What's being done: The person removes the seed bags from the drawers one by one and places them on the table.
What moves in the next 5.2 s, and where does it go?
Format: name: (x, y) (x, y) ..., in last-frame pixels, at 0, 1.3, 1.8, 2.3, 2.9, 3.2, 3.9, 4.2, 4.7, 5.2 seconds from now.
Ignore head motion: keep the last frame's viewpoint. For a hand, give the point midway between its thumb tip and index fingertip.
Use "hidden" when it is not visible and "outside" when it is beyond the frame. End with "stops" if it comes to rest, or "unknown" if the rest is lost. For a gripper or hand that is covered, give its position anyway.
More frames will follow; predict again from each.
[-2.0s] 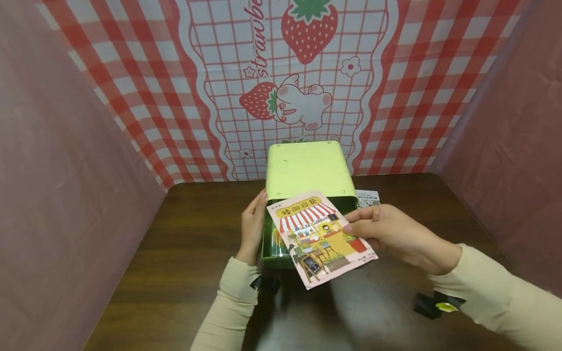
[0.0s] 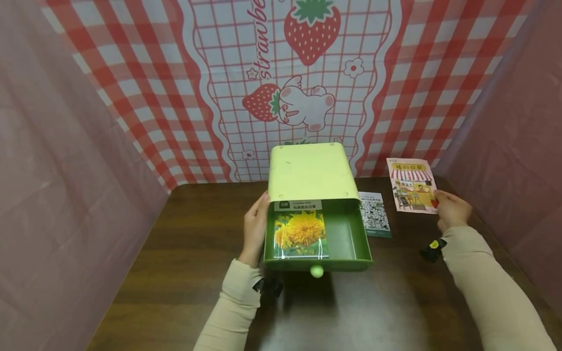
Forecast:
pink seed packet with shop illustration: (413, 185) (400, 212) stops
right hand: (437, 190) (425, 215) (420, 218) (418, 221) (422, 204) (410, 182) (366, 178) (340, 205) (320, 228) (318, 232)

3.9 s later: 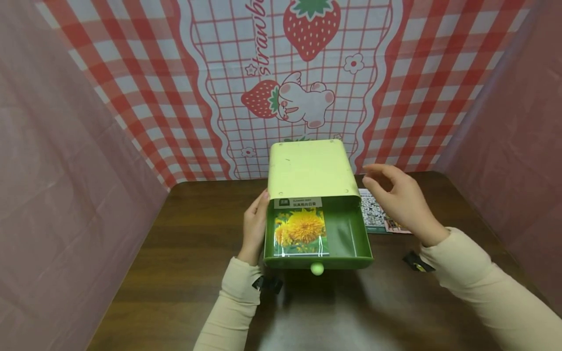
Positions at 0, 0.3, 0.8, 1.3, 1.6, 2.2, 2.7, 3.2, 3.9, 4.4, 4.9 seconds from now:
right hand: (366, 175) (340, 203) (319, 225) (318, 230) (318, 230) (316, 225) (321, 214) (328, 210) (325, 230) (323, 222) (331, 213)

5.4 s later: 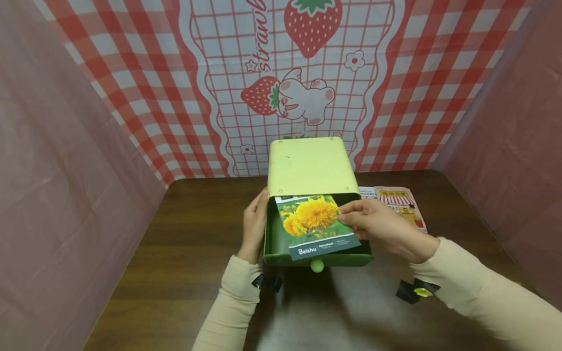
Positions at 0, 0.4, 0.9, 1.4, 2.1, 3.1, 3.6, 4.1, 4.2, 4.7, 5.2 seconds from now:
yellow flower seed packet: (314, 222) (325, 230) (337, 237) (351, 228) (414, 162) (453, 169) (441, 190) (433, 203) (433, 203) (434, 207) (432, 209)
right hand: (341, 215) (352, 224) (366, 230) (379, 219) (435, 168) (473, 174) (468, 194) (456, 207) (456, 207) (451, 210) (452, 218)

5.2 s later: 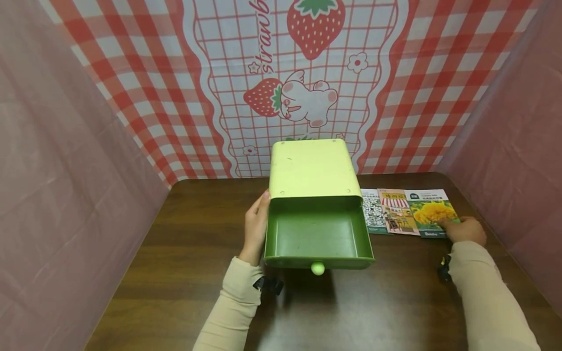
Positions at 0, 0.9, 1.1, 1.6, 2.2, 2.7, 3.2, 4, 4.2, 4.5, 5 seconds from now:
right hand: (456, 221) (453, 221) (451, 211) (424, 188) (385, 195) (357, 240) (334, 270) (320, 273) (318, 271) (318, 268) (320, 261)

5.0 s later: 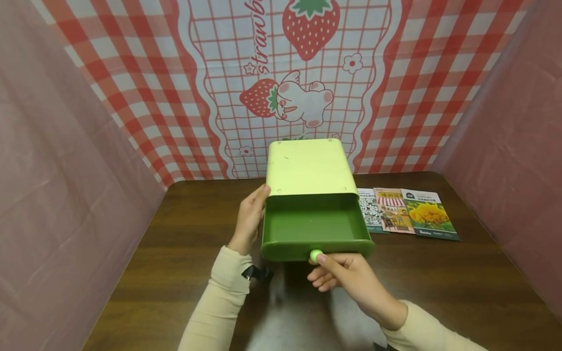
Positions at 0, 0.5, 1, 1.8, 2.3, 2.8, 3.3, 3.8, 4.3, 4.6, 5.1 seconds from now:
green drawer with round knob: (316, 227) (316, 219) (312, 210) (312, 204) stops
green drawer with round knob: hidden hidden (304, 225) (304, 225) (304, 225) (304, 225) (311, 222) (311, 225) (313, 229) (313, 233) (314, 242)
right hand: (317, 260) (316, 239) (313, 220) (312, 210) (317, 215) (315, 232) (311, 228) (311, 231) (312, 237) (312, 245) (314, 261)

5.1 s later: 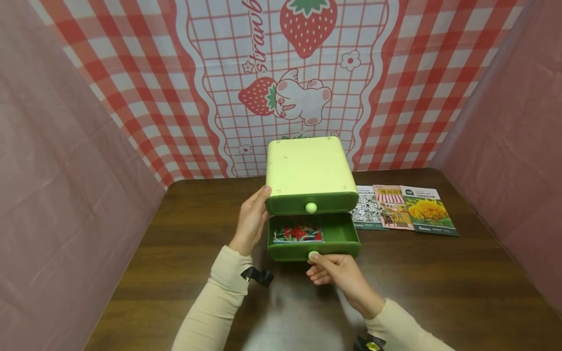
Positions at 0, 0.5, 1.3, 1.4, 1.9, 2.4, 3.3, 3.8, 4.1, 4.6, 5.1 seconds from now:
right hand: (314, 258) (317, 273) (318, 281) (318, 282) (329, 285) (348, 257) (318, 236) (315, 236) (313, 235) (319, 224) (326, 223)

